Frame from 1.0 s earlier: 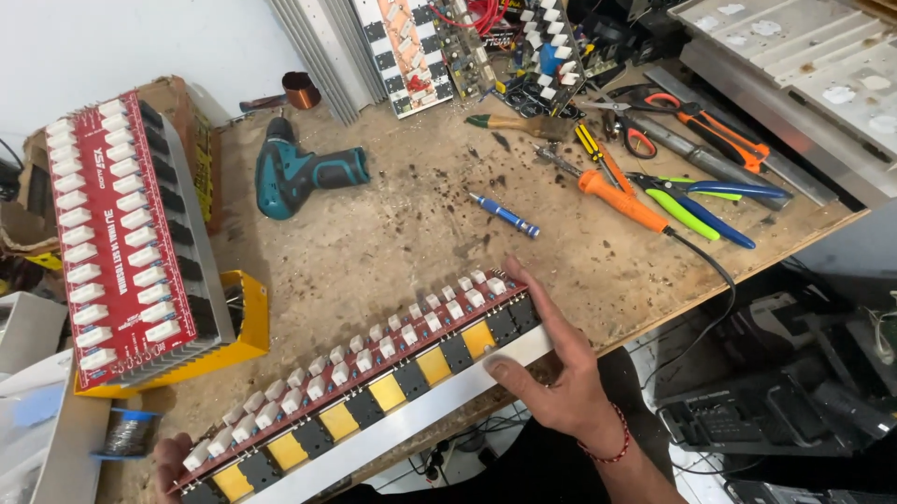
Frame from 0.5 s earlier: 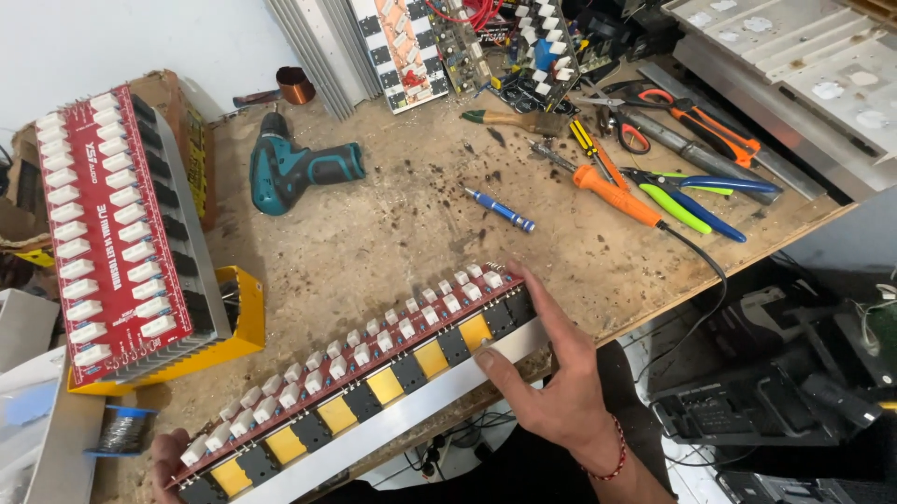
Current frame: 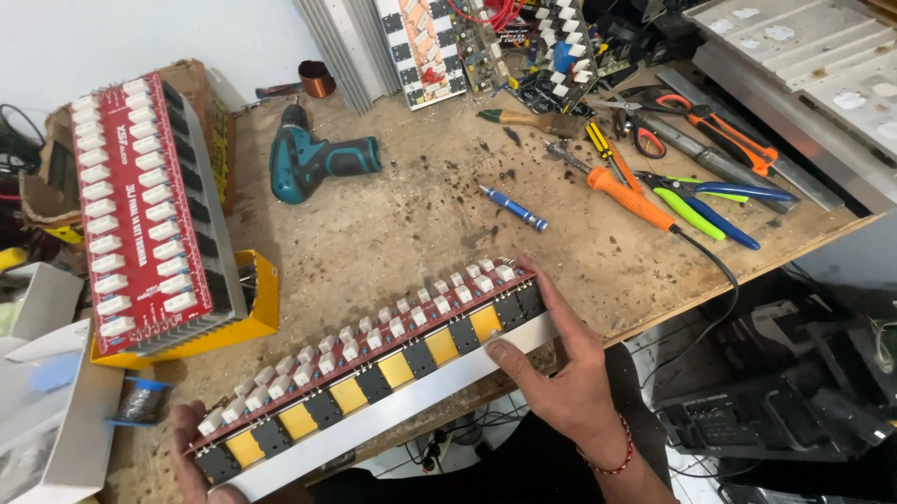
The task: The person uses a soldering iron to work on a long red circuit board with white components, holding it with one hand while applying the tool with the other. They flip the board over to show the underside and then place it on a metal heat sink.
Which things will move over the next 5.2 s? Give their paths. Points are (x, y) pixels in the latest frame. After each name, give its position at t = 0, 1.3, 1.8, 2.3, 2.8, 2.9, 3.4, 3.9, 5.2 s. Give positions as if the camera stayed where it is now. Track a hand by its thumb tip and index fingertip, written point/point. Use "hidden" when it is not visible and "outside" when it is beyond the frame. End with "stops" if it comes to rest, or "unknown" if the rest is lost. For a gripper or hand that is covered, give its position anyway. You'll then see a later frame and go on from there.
long red circuit board with white components: (364, 350) (403, 348) (397, 346) (397, 344) (398, 360) (401, 361) (399, 356) (377, 341) (382, 205)
finned aluminium heat sink: (395, 409) outside outside (366, 451) (409, 414) (413, 417) (417, 430) stops
left hand: (222, 481)/(173, 415) outside/(183, 469) outside/(190, 489) (259, 492)/(217, 432) (282, 470)/(240, 422) (286, 464)/(241, 433) (252, 497)/(230, 443) (193, 496)/(170, 435) (317, 292)/(292, 272)
right hand: (492, 345)/(535, 260) (505, 382)/(529, 279) (491, 377)/(516, 271) (498, 375)/(559, 290) (507, 383)/(569, 324) (520, 377)/(571, 330) (571, 347)/(556, 287) (593, 332)/(556, 270) (473, 140)/(466, 124)

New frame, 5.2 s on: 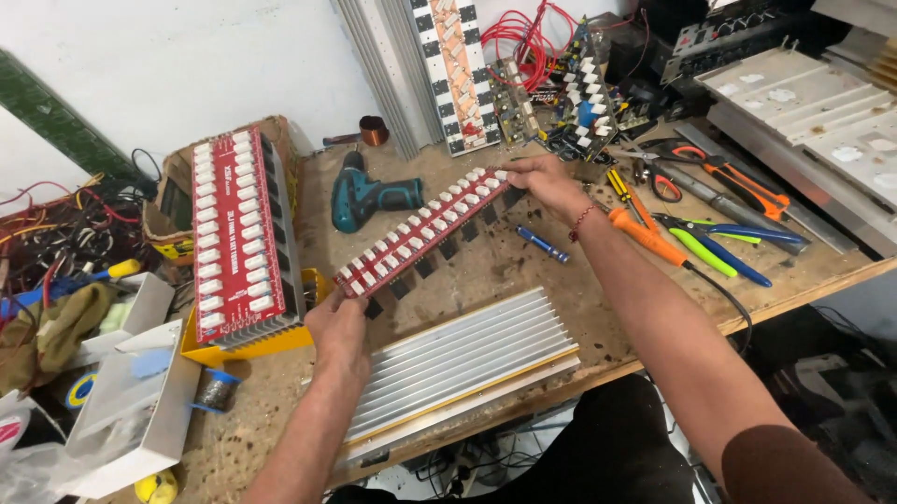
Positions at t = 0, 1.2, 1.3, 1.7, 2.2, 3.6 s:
finned aluminium heat sink: (448, 371) (450, 388) (455, 387) (482, 355) (516, 325) (453, 360)
small blue screwdriver: (542, 244) (619, 331) (614, 382) (587, 372) (587, 369) (579, 384)
left hand: (369, 297)/(349, 281) (530, 386)/(500, 303) (548, 381)/(511, 295) (541, 337)/(506, 282) (543, 324)/(510, 271) (549, 323)/(523, 282)
right hand: (506, 178)/(500, 164) (626, 345)/(610, 335) (626, 397)/(602, 385) (598, 387)/(578, 371) (592, 384)/(580, 362) (577, 398)/(584, 383)

